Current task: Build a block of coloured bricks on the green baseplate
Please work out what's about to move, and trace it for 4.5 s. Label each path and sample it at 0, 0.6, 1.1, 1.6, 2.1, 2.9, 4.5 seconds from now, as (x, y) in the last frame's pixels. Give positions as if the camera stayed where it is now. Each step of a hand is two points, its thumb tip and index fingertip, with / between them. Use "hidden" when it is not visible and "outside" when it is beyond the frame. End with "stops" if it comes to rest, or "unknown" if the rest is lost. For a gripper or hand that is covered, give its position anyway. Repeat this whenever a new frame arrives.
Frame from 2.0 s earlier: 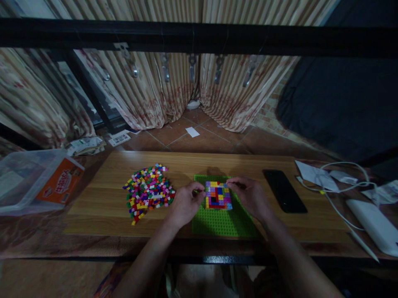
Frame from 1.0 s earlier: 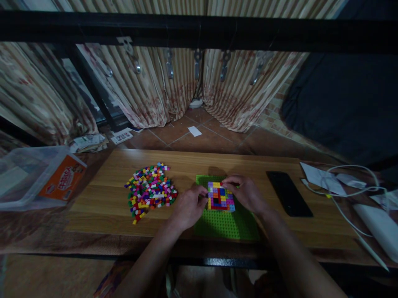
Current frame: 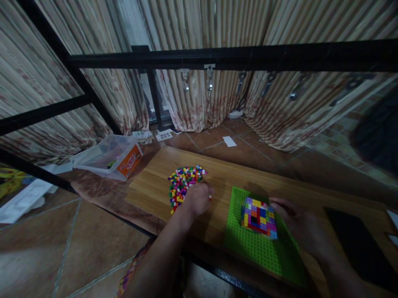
small white brick: (210, 196) (218, 192) (225, 188) (255, 200) (284, 204) (266, 203) hidden
left hand: (205, 197)/(212, 197) (207, 195)/(210, 198) (223, 189)/(225, 192) (258, 202)/(252, 204) (247, 203)/(246, 203) (248, 209)/(249, 206) (213, 187)/(215, 192)
right hand: (272, 206)/(268, 202) (272, 205)/(267, 203) (272, 199)/(266, 195) (256, 205)/(250, 201) (287, 205)/(281, 205) (269, 203)/(264, 204) (280, 205)/(274, 204)

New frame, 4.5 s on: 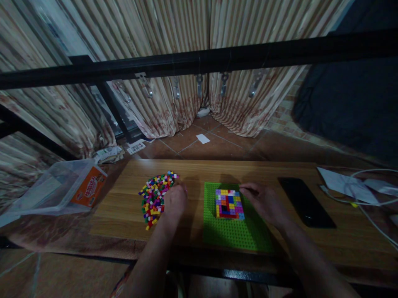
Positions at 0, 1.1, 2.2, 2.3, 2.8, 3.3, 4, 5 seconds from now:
small dark brick: hidden (221, 197) (232, 190) (230, 191) hidden hidden hidden hidden
small red brick: hidden hidden (188, 201) (188, 201) (188, 201) (188, 201) (197, 197) (222, 196)
left hand: (186, 190)/(189, 194) (223, 201)/(222, 201) (216, 202)/(218, 200) (216, 203)/(219, 200) (216, 204)/(219, 199) (178, 204)/(182, 204) (197, 199)/(201, 200) (227, 206)/(228, 206)
right hand: (242, 190)/(238, 190) (222, 200)/(219, 201) (229, 193)/(230, 188) (229, 194)/(229, 189) (227, 194)/(227, 191) (245, 183)/(243, 183) (230, 194)/(226, 192) (227, 200)/(220, 199)

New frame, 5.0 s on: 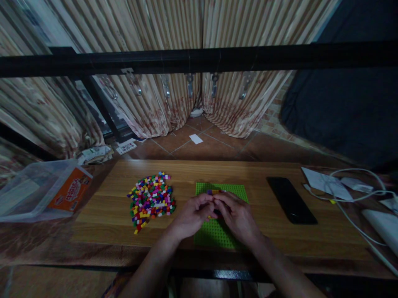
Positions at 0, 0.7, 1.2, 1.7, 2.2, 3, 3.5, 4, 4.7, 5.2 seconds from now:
long white brick: (160, 205) (160, 205) (160, 205) (160, 205) hidden hidden hidden hidden hidden (175, 194)
small red brick: (213, 197) (221, 193) hidden hidden hidden hidden hidden hidden hidden hidden
left hand: (218, 207)/(219, 207) (207, 207)/(210, 204) (207, 208)/(211, 205) (200, 208)/(202, 204) (155, 207)/(161, 205) (164, 204)/(167, 199) (166, 203)/(167, 201) (165, 205)/(166, 204) (165, 203)/(164, 200) (178, 195)/(181, 196)
right hand: (218, 202)/(211, 200) (225, 193)/(222, 195) (222, 193)/(222, 191) (222, 195)/(221, 193) (230, 191)/(228, 188) (229, 192)/(227, 191) (228, 192)/(225, 191) (227, 192)/(225, 191) (226, 191)/(223, 192) (226, 189)/(222, 187)

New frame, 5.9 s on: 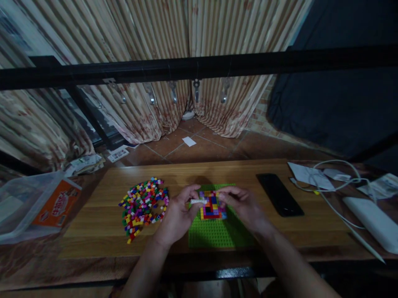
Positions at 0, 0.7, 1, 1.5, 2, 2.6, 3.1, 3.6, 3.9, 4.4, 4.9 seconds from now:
long white brick: (197, 201) (195, 200) (195, 200) (194, 200) (195, 201) (197, 201) (204, 203) (215, 195) (206, 199) stops
left hand: (201, 202)/(201, 190) (197, 200)/(199, 193) (197, 201)/(199, 194) (195, 202)/(199, 195) (195, 202)/(198, 196) (196, 202)/(201, 199) (205, 204)/(207, 199) (195, 200)/(198, 195) (198, 201)/(202, 198) stops
right hand: (220, 193)/(217, 195) (220, 195)/(217, 197) (217, 194)/(217, 194) (218, 193)/(219, 189) (215, 189)/(212, 193) (214, 190)/(211, 192) (208, 207)/(204, 204) (223, 196)/(221, 199) (213, 199)/(209, 201) (214, 196)/(213, 197) (212, 194)/(211, 190)

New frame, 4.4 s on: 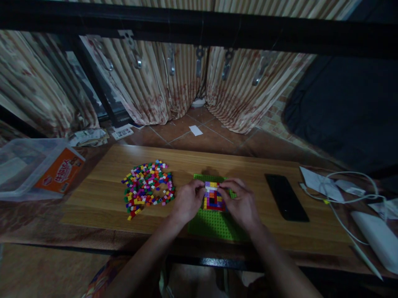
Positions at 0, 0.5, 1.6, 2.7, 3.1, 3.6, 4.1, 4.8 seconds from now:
small purple brick: hidden hidden hidden hidden (165, 187) (206, 195) (223, 187) (221, 187)
left hand: (203, 189)/(207, 188) (203, 189)/(207, 187) (207, 186)/(209, 187) (164, 206)/(165, 200) (165, 191)/(168, 192) (209, 197)/(208, 200) (202, 190)/(204, 191) (203, 192)/(205, 191)
right hand: (221, 188)/(218, 189) (217, 185)/(216, 182) (218, 185)/(217, 186) (225, 183)/(224, 182) (223, 180)/(221, 180) (209, 200)/(203, 196) (225, 188)/(222, 187) (223, 190)/(221, 190)

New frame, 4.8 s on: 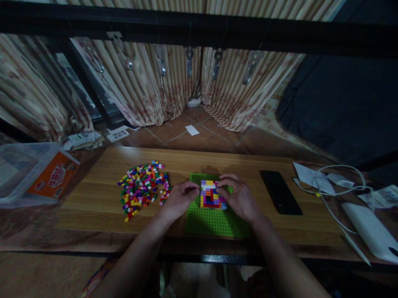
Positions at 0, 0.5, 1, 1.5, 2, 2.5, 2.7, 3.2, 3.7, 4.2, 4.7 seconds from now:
small blue brick: hidden hidden hidden hidden hidden hidden hidden (183, 182) (204, 187) (231, 181) (224, 185)
left hand: (199, 191)/(202, 190) (198, 191)/(201, 191) (195, 191)/(199, 190) (194, 191)/(199, 190) (157, 184)/(162, 181) (156, 185)/(159, 182) (159, 185)/(161, 183) (184, 182)/(185, 182) (208, 191)/(207, 187) (202, 187)/(203, 186) (202, 188)/(205, 188)
right hand: (218, 188)/(217, 188) (217, 189)/(217, 182) (218, 185)/(216, 182) (214, 186)/(215, 184) (216, 186)/(214, 185) (220, 180)/(215, 184) (223, 177)/(218, 180) (222, 175)/(217, 175) (207, 192)/(200, 186) (231, 184)/(227, 181) (227, 187)/(224, 187)

